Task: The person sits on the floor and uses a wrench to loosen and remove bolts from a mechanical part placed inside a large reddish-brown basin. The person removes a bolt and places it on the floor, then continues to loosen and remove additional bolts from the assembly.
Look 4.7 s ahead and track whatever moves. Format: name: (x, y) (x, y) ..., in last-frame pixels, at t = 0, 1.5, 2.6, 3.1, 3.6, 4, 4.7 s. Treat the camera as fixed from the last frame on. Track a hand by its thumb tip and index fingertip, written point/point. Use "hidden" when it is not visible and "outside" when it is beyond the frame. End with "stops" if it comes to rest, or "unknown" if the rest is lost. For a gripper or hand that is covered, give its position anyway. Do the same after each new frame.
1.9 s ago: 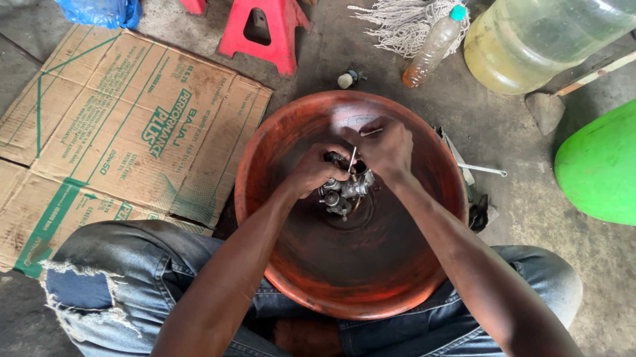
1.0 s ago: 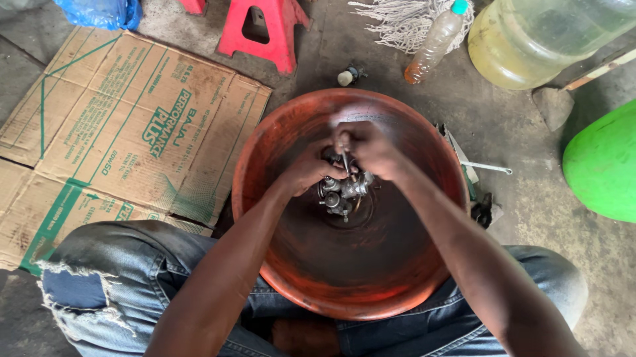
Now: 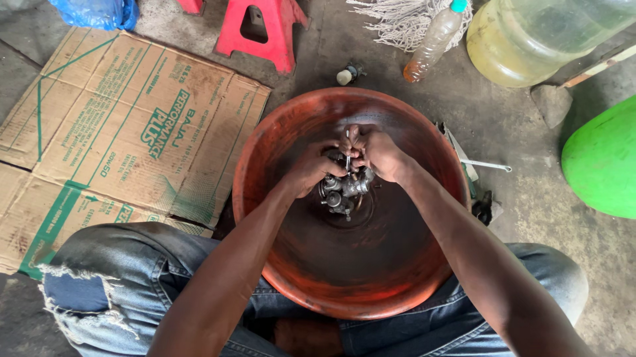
right hand: (344, 129)/(347, 145) (355, 121)/(353, 124) (330, 134)/(327, 144) (347, 121)/(344, 143) (355, 134)/(357, 137) (336, 133)/(335, 144) (349, 141)/(360, 135)

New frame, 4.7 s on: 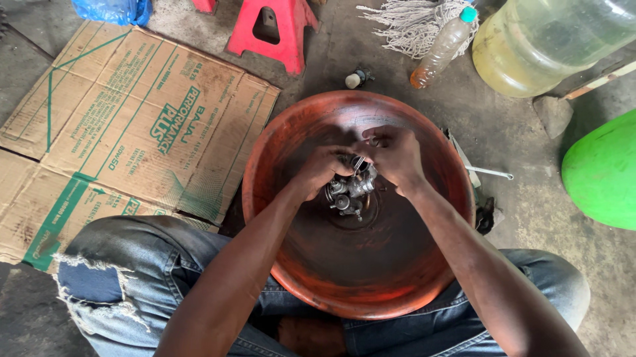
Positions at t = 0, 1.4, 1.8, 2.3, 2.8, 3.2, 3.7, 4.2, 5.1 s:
small open-ended wrench: (360, 159) (345, 159) (346, 161) (348, 157) (350, 154) (345, 153) (338, 150) (344, 156) (353, 152)
left hand: (354, 170)/(360, 155) (352, 168)/(346, 160) (351, 174)/(350, 163) (351, 174)/(356, 160) (352, 180)/(356, 159) (349, 181)/(348, 163) (350, 179)/(349, 165) (347, 178)/(349, 163) (353, 179)/(357, 157)
right hand: (355, 144)/(366, 138) (338, 148)/(331, 139) (334, 152)/(327, 142) (347, 147)/(358, 148) (347, 131)/(339, 137) (329, 135)/(323, 131) (338, 143)/(327, 120) (334, 132)/(327, 135) (354, 122)/(344, 141)

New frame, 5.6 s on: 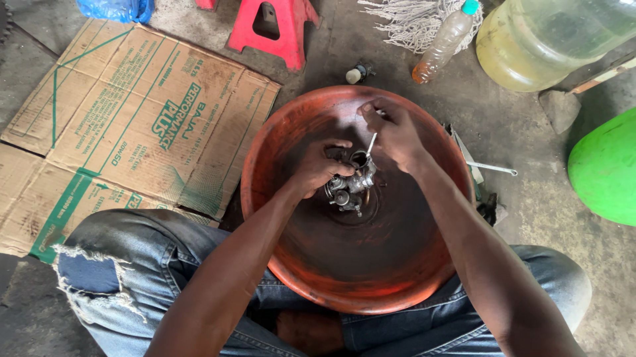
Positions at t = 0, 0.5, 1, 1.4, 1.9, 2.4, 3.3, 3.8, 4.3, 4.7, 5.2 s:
metal carburetor: (350, 182) (349, 182) (347, 181) (331, 179) (320, 167) (328, 173) (329, 171) (330, 172) (333, 176) (326, 179) (330, 168)
small open-ended wrench: (373, 140) (388, 143) (397, 154) (385, 151) (354, 156) (353, 156) (353, 154) (355, 157) (357, 160) (342, 162) (361, 152)
left hand: (351, 172)/(354, 147) (350, 162)/(340, 140) (338, 156)/(327, 162) (312, 134)/(323, 151) (295, 133)/(313, 140) (308, 133)/(319, 146) (303, 133)/(310, 146) (304, 137)/(315, 147) (309, 134)/(316, 150) (305, 139)/(309, 153) (301, 132)/(308, 145)
right hand: (364, 105)/(356, 114) (377, 108)/(374, 114) (403, 144)/(394, 135) (399, 137)/(398, 122) (363, 151)/(359, 144) (361, 148)/(362, 139) (361, 145)/(359, 142) (364, 141)/(363, 144) (364, 149)/(358, 147) (347, 161)/(336, 163) (369, 139)/(368, 142)

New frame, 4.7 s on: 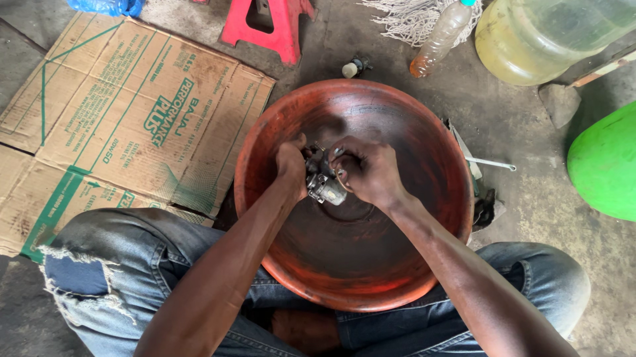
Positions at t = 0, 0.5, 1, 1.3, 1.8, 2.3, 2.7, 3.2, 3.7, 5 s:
metal carburetor: (323, 176) (326, 165) (326, 161) (327, 158) (328, 162) (328, 169) (331, 166) (324, 157) (325, 151) (321, 145)
small open-ended wrench: (338, 159) (357, 148) (354, 149) (356, 149) (354, 148) (350, 149) (364, 128) (357, 145) (356, 147) (355, 141)
left hand: (302, 135)/(306, 150) (297, 128)/(304, 141) (294, 130)/(304, 140) (294, 131)/(303, 142) (299, 129)/(311, 140) (304, 134)/(309, 144) (301, 130)/(307, 142) (291, 130)/(301, 140) (286, 133)/(300, 134) (281, 125)/(291, 133)
right hand: (343, 158)/(332, 159) (366, 135)/(364, 137) (364, 136)/(362, 138) (364, 136)/(361, 138) (359, 135)/(358, 134) (356, 144)/(348, 142) (362, 133)/(354, 136) (366, 134)/(365, 134) (366, 141)/(363, 143) (370, 132)/(369, 133)

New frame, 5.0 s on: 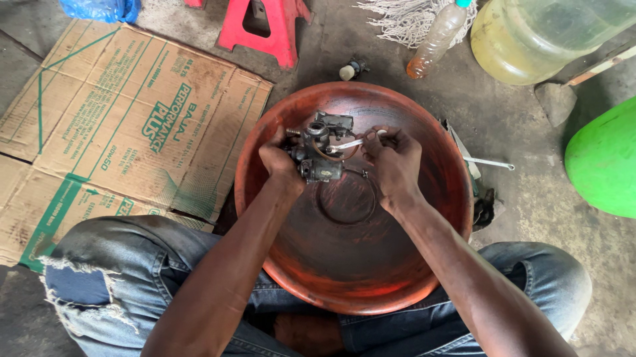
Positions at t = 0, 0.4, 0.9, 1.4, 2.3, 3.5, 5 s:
small open-ended wrench: (354, 143) (352, 142) (366, 132) (356, 140) (351, 138) (350, 141) (343, 151)
left hand: (279, 128)/(290, 136) (287, 128)/(296, 137) (285, 122)/(294, 133) (276, 122)/(287, 124) (277, 124)/(287, 128) (274, 127)/(280, 124) (275, 128)/(281, 124)
right hand: (368, 134)/(367, 135) (363, 131)/(366, 123) (382, 116)/(383, 112) (374, 130)/(370, 133) (363, 136)/(370, 133) (365, 132)/(367, 138) (355, 174)/(353, 162)

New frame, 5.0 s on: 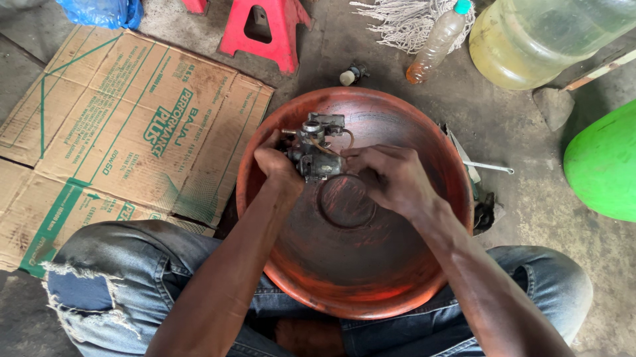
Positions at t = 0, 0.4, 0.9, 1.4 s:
small open-ended wrench: (344, 156) (348, 151) (353, 160) (358, 150)
left hand: (276, 132)/(282, 129) (276, 132)/(284, 132) (280, 133)/(285, 130) (281, 120)/(289, 120)
right hand: (355, 178)/(354, 166) (369, 169)/(363, 160) (365, 172)/(367, 162) (372, 166)/(373, 150)

